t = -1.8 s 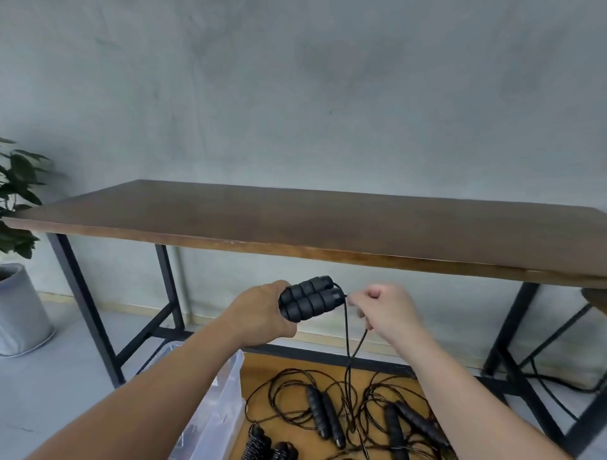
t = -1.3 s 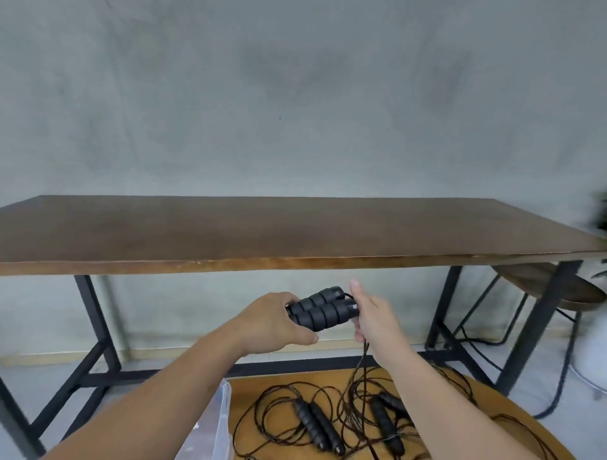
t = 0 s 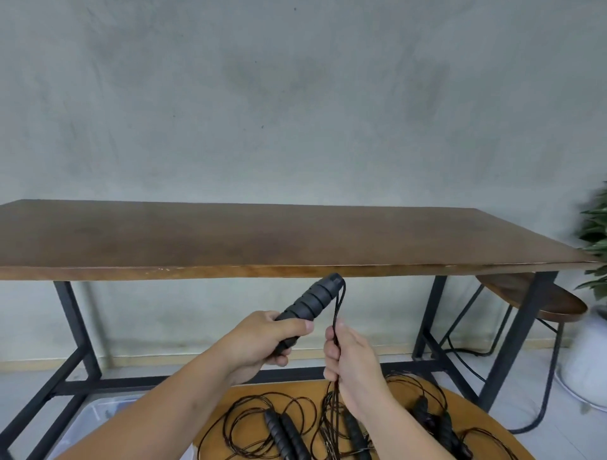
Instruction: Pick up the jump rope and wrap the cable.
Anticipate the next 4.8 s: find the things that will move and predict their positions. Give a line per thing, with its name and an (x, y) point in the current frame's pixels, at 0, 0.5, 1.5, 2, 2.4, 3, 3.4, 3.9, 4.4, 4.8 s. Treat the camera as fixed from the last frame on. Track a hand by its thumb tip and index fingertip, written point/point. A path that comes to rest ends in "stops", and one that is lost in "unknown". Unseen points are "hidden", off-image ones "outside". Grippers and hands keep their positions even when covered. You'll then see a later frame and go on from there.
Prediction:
black jump rope with foam handles: (303, 310) (308, 314) (326, 375) (287, 311) (279, 300) (295, 344) (323, 374) (320, 349) (295, 312) (292, 332)
left hand: (315, 327)/(305, 328) (323, 326)/(314, 338) (307, 409)/(309, 369) (275, 352)/(280, 302) (266, 334)/(268, 303) (275, 363)/(290, 327) (291, 382)/(317, 353) (310, 396)/(311, 351) (302, 342)/(291, 300) (275, 351)/(283, 309)
right hand: (340, 319)/(324, 338) (304, 344)/(290, 377) (296, 341)/(307, 329) (296, 325)/(296, 343) (273, 345)/(257, 372) (299, 347)/(303, 352) (305, 355)/(318, 342) unknown

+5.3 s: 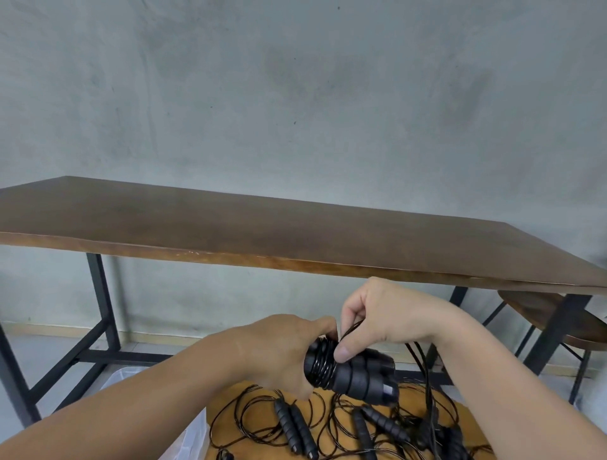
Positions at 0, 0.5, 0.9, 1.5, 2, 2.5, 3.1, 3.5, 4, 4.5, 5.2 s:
black jump rope with foam handles: (340, 370) (344, 326) (325, 309) (319, 330) (333, 363) (343, 350) (327, 316) (324, 336) (345, 370) (349, 333) (327, 318)
left hand: (313, 386)/(332, 344) (347, 361)/(341, 318) (327, 333)/(333, 294) (311, 346)/(321, 315) (313, 371)/(329, 344) (349, 383)/(352, 341) (337, 343)/(341, 297) (324, 345)/(334, 300) (341, 389)/(357, 346) (355, 367)/(362, 291) (330, 337)/(336, 290)
right hand: (332, 355)/(342, 344) (338, 312)/(332, 314) (327, 323)/(316, 337) (325, 357)/(329, 373) (328, 334)/(338, 328) (343, 318)/(337, 330) (338, 337)/(320, 346) (328, 358)/(331, 376) (348, 353)/(354, 339) (356, 316)/(347, 318) (334, 339)/(318, 355)

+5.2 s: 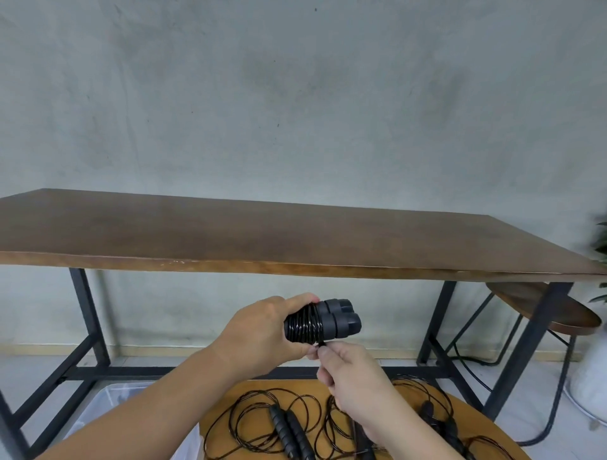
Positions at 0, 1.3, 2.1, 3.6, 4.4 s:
black jump rope with foam handles: (313, 322) (319, 358) (302, 318) (307, 355) (295, 320)
left hand: (317, 341)/(322, 293) (324, 388)/(333, 317) (313, 339)/(310, 294) (309, 387)/(325, 330) (307, 342)/(301, 298)
right hand: (321, 343)/(305, 360) (319, 330)/(326, 333) (325, 330)/(309, 348) (319, 332)/(328, 340) (322, 329)/(312, 331)

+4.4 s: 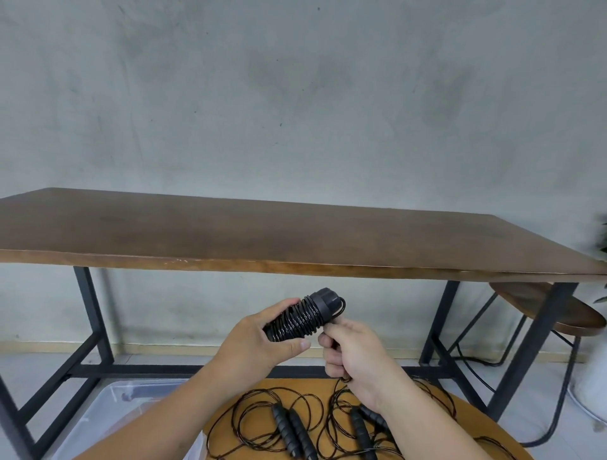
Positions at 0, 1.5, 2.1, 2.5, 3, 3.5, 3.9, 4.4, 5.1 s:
black jump rope with foam handles: (298, 319) (301, 348) (296, 350) (303, 362) (302, 357) (313, 363) (308, 356) (307, 364) (291, 334)
left hand: (310, 341)/(304, 297) (327, 359)/(311, 328) (321, 345)/(310, 342) (326, 330)/(323, 348) (323, 317)/(339, 342) (340, 333)/(336, 357) (331, 325)/(331, 342) (338, 335)/(333, 348) (310, 300)/(311, 317)
right hand: (325, 328)/(315, 330) (308, 329)/(306, 367) (331, 359)/(327, 338) (347, 339)/(349, 322) (352, 329)/(349, 338) (352, 332)/(349, 337) (348, 342)/(346, 309) (348, 334)/(337, 338) (334, 330)/(333, 313)

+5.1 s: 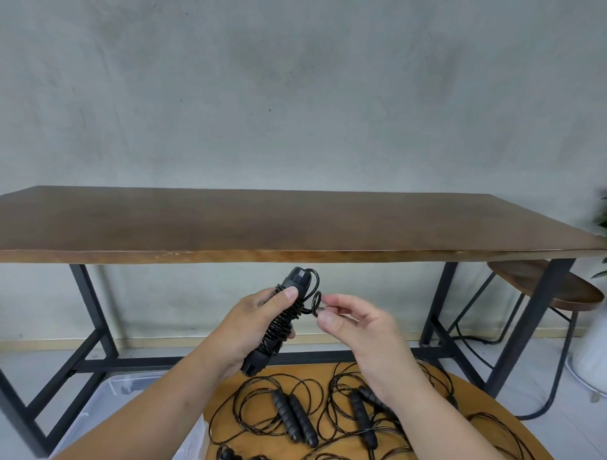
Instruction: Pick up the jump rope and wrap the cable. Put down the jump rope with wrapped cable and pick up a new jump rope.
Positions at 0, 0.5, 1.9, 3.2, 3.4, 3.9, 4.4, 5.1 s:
black jump rope with foam handles: (278, 322) (287, 320) (297, 296) (283, 353) (276, 373) (259, 443) outside outside
left hand: (295, 287)/(300, 304) (295, 282)/(315, 303) (319, 309)/(294, 278) (299, 356)/(292, 323) (278, 372)/(276, 338) (252, 454)/(246, 419) outside/(228, 459) outside/(227, 452)
right hand: (322, 316)/(320, 299) (335, 291)/(336, 275) (329, 303)/(329, 293) (295, 343)/(290, 348) (292, 364)/(287, 364) (266, 443)/(257, 444) outside outside

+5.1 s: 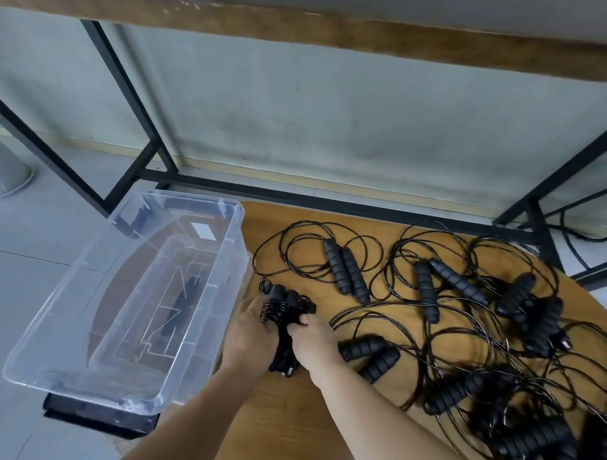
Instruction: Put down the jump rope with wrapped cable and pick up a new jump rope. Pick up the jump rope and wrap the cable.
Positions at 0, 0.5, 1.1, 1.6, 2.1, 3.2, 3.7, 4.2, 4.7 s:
black jump rope with foam handles: (372, 357) (372, 357) (366, 362) (384, 365) (435, 336) outside outside (598, 42) (541, 119)
left hand: (266, 321)/(270, 292) (366, 351)/(383, 357) (352, 354)/(353, 329) (399, 348)/(395, 342) (451, 308)/(457, 305) outside/(592, 291) unknown
right hand: (294, 321)/(292, 322) (395, 361)/(393, 361) (369, 355)/(376, 368) (400, 366)/(397, 366) (459, 339)/(454, 334) outside/(583, 254) outside outside/(518, 196) (522, 167)/(444, 267)

